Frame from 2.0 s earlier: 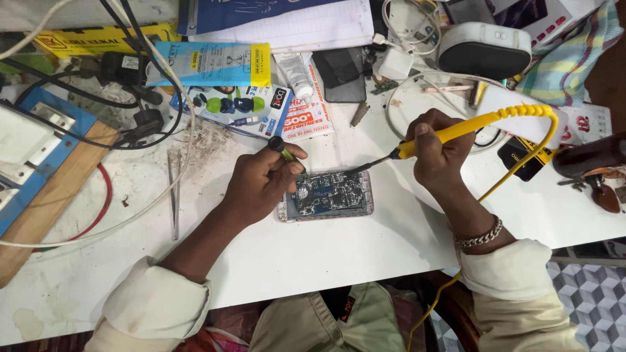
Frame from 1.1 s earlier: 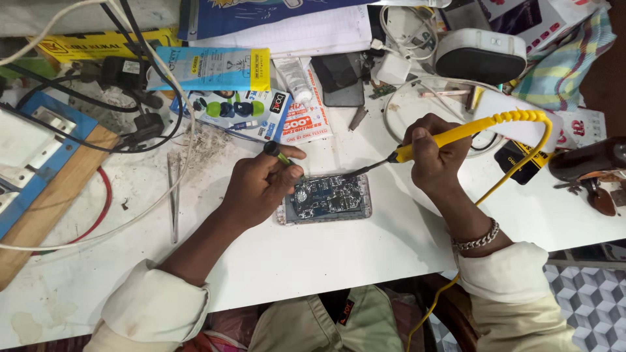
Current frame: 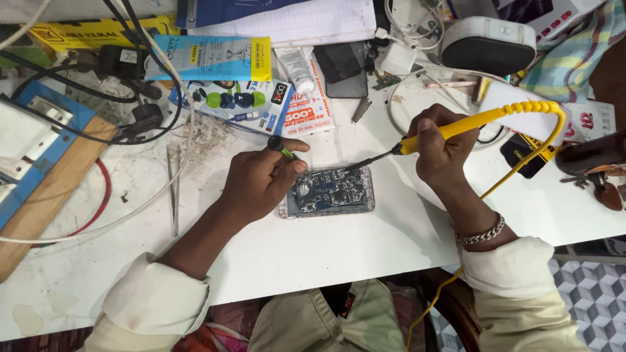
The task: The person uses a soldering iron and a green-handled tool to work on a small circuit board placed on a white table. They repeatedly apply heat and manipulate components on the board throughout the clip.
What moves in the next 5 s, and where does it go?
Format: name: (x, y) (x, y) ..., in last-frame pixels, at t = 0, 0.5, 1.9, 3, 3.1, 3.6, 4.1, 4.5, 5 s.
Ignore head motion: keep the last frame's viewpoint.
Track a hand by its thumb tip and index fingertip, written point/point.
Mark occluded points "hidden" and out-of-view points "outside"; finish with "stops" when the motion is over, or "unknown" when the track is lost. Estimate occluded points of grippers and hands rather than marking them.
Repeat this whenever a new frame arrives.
left hand: (305, 165)/(303, 149) (304, 164)/(302, 150) (298, 160)/(297, 159) (306, 167)/(303, 168) stops

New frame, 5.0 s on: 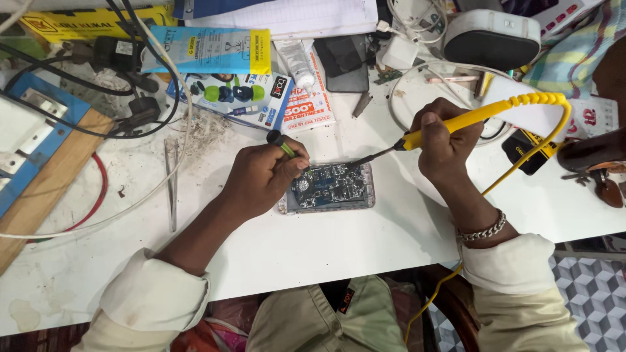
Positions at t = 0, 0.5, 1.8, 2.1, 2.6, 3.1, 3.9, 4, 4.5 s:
yellow soldering iron: (449, 125) (448, 123) (448, 126) (449, 127) (450, 123) (449, 122) (449, 121) (450, 121) (461, 114)
right hand: (429, 115)/(428, 137) (431, 114)/(426, 135) (428, 116)/(426, 138) (429, 115)/(428, 137) (433, 114)/(430, 133) (433, 113)/(430, 134) (431, 112)/(429, 132) (432, 112)/(429, 134) (446, 102)/(439, 126)

